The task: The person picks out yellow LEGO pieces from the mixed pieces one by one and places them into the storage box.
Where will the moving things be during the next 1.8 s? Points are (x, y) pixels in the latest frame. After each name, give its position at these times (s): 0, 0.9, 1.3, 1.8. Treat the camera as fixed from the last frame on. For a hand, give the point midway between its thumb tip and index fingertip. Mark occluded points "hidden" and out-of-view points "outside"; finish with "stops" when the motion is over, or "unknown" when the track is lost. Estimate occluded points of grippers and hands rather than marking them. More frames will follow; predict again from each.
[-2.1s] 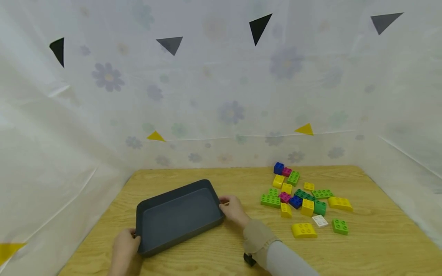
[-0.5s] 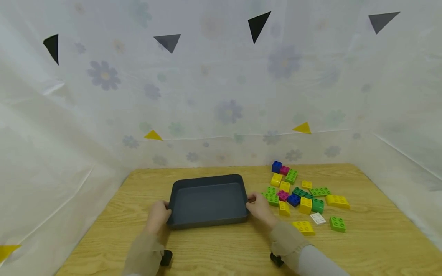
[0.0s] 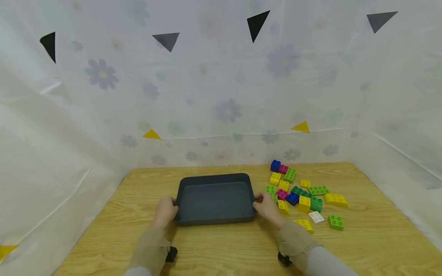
right hand: (257, 201) (262, 202) (263, 195) (274, 190)

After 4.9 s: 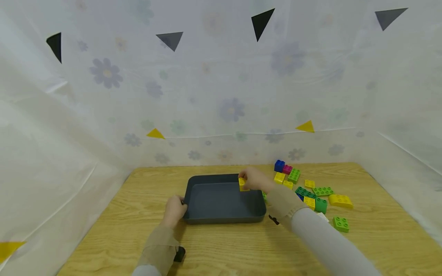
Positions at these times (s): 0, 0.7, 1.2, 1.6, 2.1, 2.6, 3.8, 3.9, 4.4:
small yellow sloped brick: hidden (223, 181) (214, 186) (212, 190) (213, 193) stops

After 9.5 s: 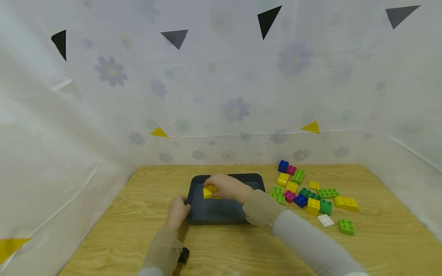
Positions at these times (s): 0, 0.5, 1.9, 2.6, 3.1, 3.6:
wide yellow curved brick: hidden (201, 199) (202, 207) (202, 207) (206, 207) (206, 207)

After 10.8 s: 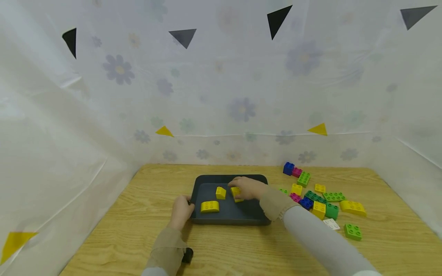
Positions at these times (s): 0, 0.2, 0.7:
right hand: (233, 192) (233, 182) (251, 165)

